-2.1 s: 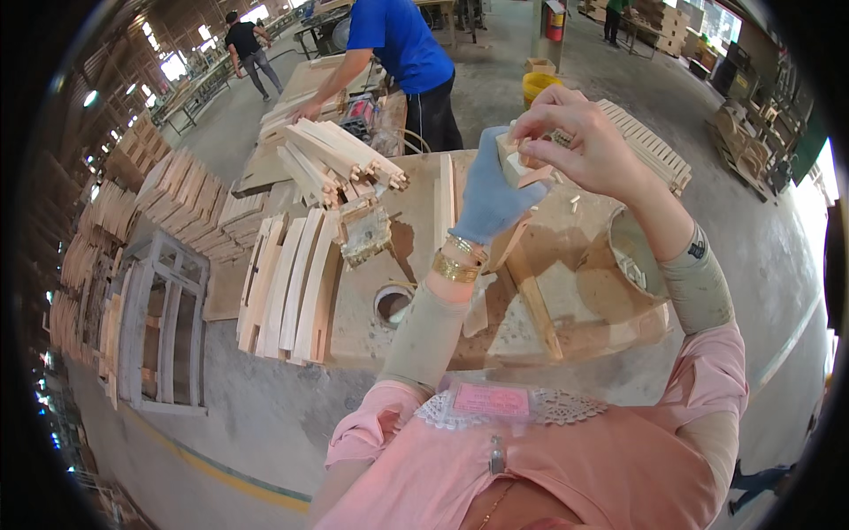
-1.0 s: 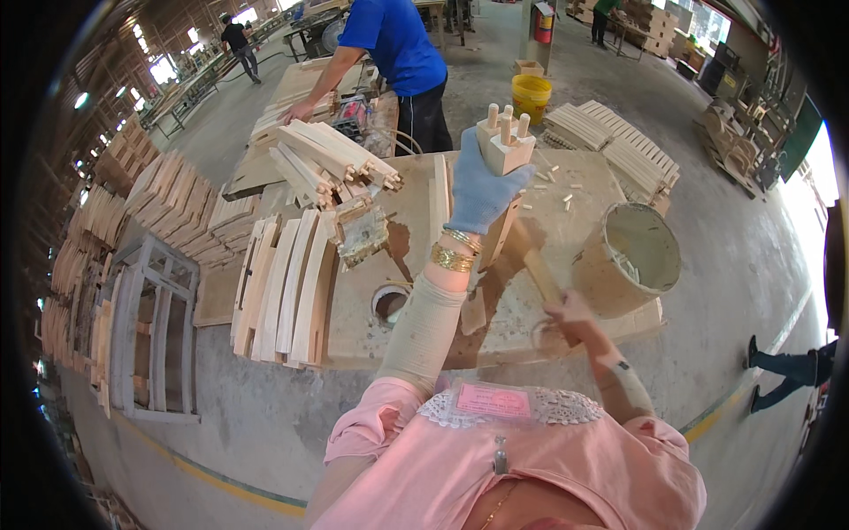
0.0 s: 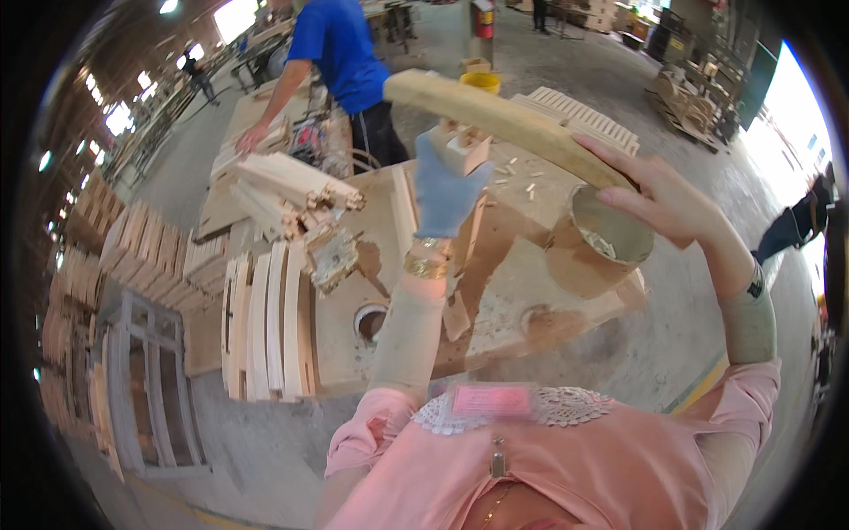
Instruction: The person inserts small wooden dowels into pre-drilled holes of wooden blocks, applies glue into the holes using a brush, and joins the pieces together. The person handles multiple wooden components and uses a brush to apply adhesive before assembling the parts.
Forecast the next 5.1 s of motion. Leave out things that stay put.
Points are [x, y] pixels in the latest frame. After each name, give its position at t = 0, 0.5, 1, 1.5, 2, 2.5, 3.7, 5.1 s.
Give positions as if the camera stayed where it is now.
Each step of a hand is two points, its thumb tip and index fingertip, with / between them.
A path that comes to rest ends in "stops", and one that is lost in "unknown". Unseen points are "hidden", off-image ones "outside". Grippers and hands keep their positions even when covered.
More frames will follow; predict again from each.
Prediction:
curved wooden rail with dowels: [452, 159] [465, 219] [432, 207] [433, 159] [500, 229] [589, 238] [757, 234] [716, 110]
curved wooden rail with dowels and side strip: [474, 185] [475, 214] [446, 208] [436, 185] [506, 254] [588, 257] [761, 242] [721, 116]
long wooden striking stick: [511, 122] [572, 139] [531, 202] [565, 277] hidden hidden hidden hidden
left hand: [492, 163]/[453, 132] [473, 166]/[434, 128] [443, 165]/[390, 146] [278, 201]/[299, 174] [416, 221]/[385, 212] [469, 211]/[479, 205] [751, 253]/[749, 237] [721, 121]/[716, 112]
right hand: [608, 194]/[583, 135] [594, 193]/[562, 136] [543, 278]/[551, 237] [557, 274]/[562, 233] [616, 316]/[635, 243] [670, 314]/[695, 249] [760, 239]/[774, 227] [722, 114]/[721, 109]

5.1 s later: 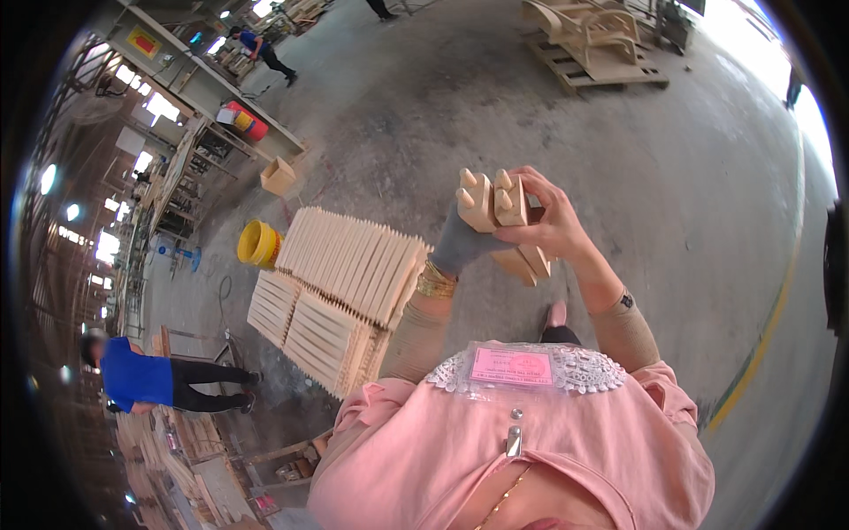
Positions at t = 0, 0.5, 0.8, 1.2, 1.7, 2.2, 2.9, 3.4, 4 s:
curved wooden rail with dowels: [478, 212] [423, 56] [419, 17] outside outside outside stops
curved wooden rail with dowels and side strip: [513, 219] [431, 45] [430, 10] outside outside outside outside outside outside
left hand: [522, 238]/[508, 187] [417, 46]/[395, 46] outside outside outside outside stops
right hand: [498, 234]/[502, 191] [472, 56]/[458, 31] [464, 34]/[466, 25] [435, 4]/[437, 2] outside outside outside outside outside

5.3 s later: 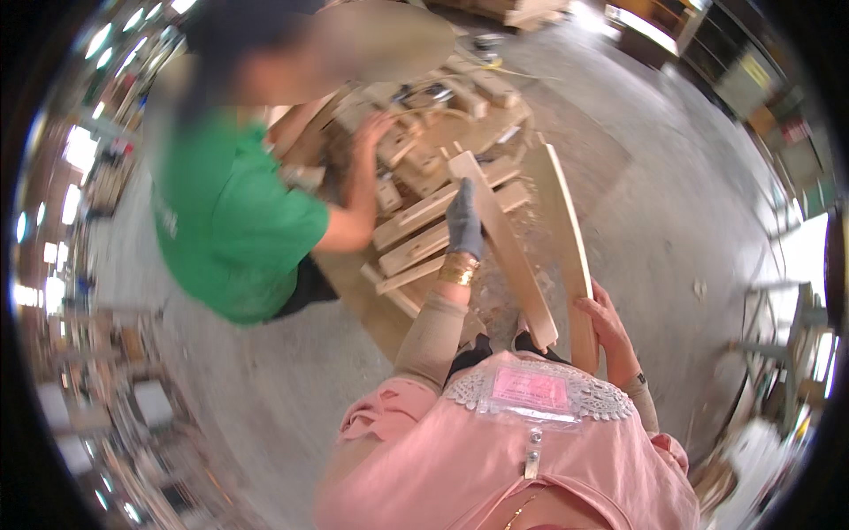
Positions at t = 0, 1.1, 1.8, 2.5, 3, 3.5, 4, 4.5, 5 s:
curved wooden rail with dowels: [507, 248] [652, 504] outside hidden hidden hidden hidden hidden hidden
curved wooden rail with dowels and side strip: [570, 252] outside outside hidden hidden hidden hidden hidden hidden
left hand: [460, 181]/[475, 180] [698, 491]/[694, 487] outside unknown
right hand: [577, 304]/[572, 273] outside outside outside unknown

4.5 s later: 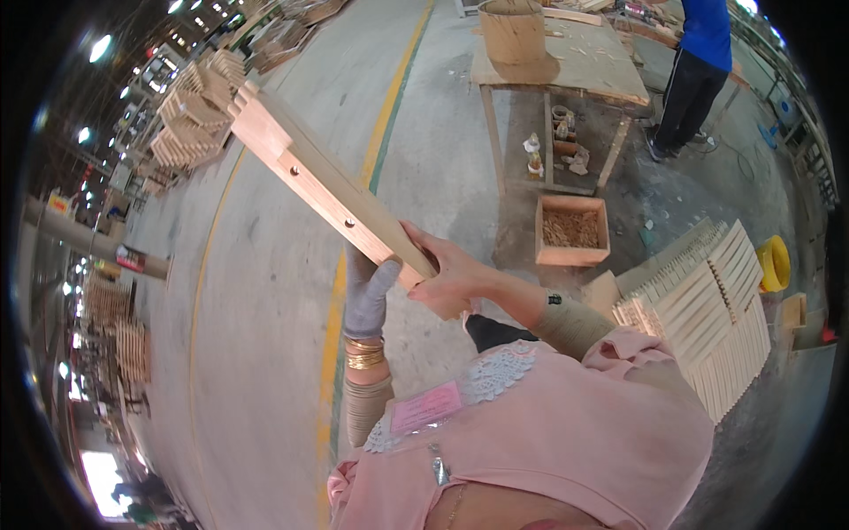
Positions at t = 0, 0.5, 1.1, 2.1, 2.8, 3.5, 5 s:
curved wooden rail with dowels: [348, 192] [338, 50] outside outside outside hidden hidden
curved wooden rail with dowels and side strip: [338, 212] [330, 51] outside outside outside hidden hidden
left hand: [390, 257]/[361, 214] [285, 129]/[287, 129] [402, 8]/[408, 8] outside outside outside outside
right hand: [415, 294]/[400, 222] [345, 79]/[349, 67] outside outside outside outside [560, 26]/[562, 28]

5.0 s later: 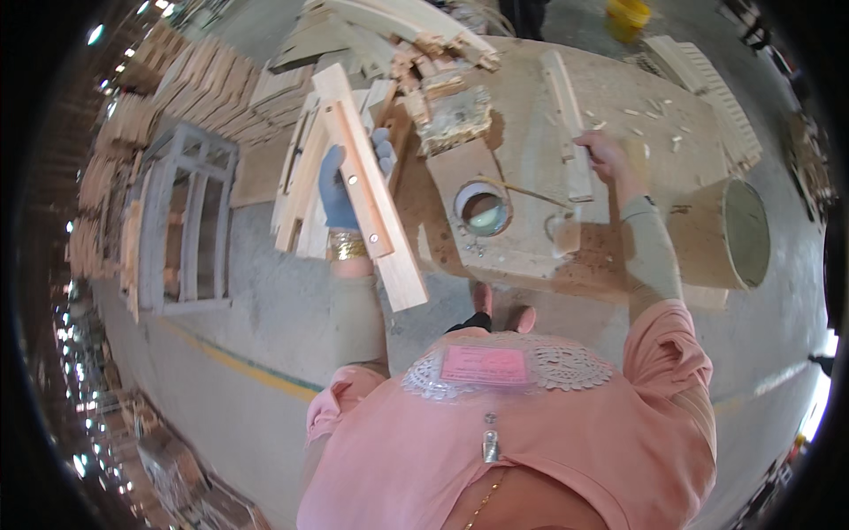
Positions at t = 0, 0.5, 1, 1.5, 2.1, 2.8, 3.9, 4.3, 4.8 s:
drilled wooden rail with side strip: [369, 188] [481, 133] [571, 158] [601, 186] [629, 137] [628, 152] [241, 224] [314, 259] [333, 222]
drilled curved wooden rail: [568, 126] [590, 125] [631, 175] [643, 205] [671, 167] [669, 180] [249, 202] [321, 231] [359, 211]
thin glue brush: [531, 193] [531, 193] [531, 193] [531, 193] [531, 193] [531, 193] [524, 182] [525, 166] [498, 187]
left hand: [338, 146]/[373, 133] [464, 81]/[497, 91] [547, 104]/[588, 106] [598, 153]/[621, 159] [614, 166]/[619, 142] [663, 197]/[676, 146] [111, 294]/[92, 256] [283, 246]/[240, 224] [377, 213]/[331, 174]
right hand: [574, 140]/[570, 139] [607, 163]/[594, 151] [637, 235]/[624, 212] [632, 255]/[614, 235] [614, 239]/[629, 199] [607, 208]/[620, 177] [527, 172]/[516, 175] [517, 164]/[517, 168] [487, 192]/[499, 199]

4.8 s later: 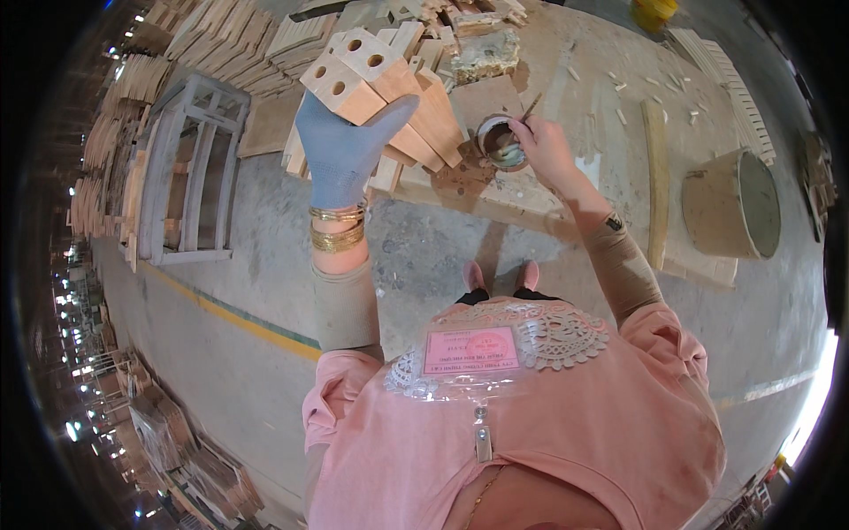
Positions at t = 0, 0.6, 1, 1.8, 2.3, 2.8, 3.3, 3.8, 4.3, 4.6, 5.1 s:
drilled wooden rail with side strip: [365, 109] [372, 109] [401, 100] [427, 90] [399, 93] [392, 98] [399, 94] [418, 89] [419, 88] [414, 89] [412, 96]
drilled curved wooden rail: [398, 90] [404, 83] [429, 72] [459, 61] [433, 64] [430, 71] [434, 69] [453, 59] [457, 60] [449, 60] [447, 66]
thin glue brush: [523, 119] [562, 128] outside outside outside [521, 126] [565, 109] outside outside outside outside
left hand: [413, 100]/[370, 62] [421, 107]/[382, 66] [454, 115]/[404, 67] [473, 109]/[422, 63] [452, 105]/[404, 62] [453, 106]/[405, 68] [459, 106]/[413, 65] [473, 105]/[421, 57] [470, 106]/[420, 61] stops
right hand: [512, 124]/[522, 135] [569, 123]/[559, 125] outside [307, 9]/outside outside [511, 135]/[520, 139] [576, 97]/[564, 104] outside [370, 15]/outside unknown

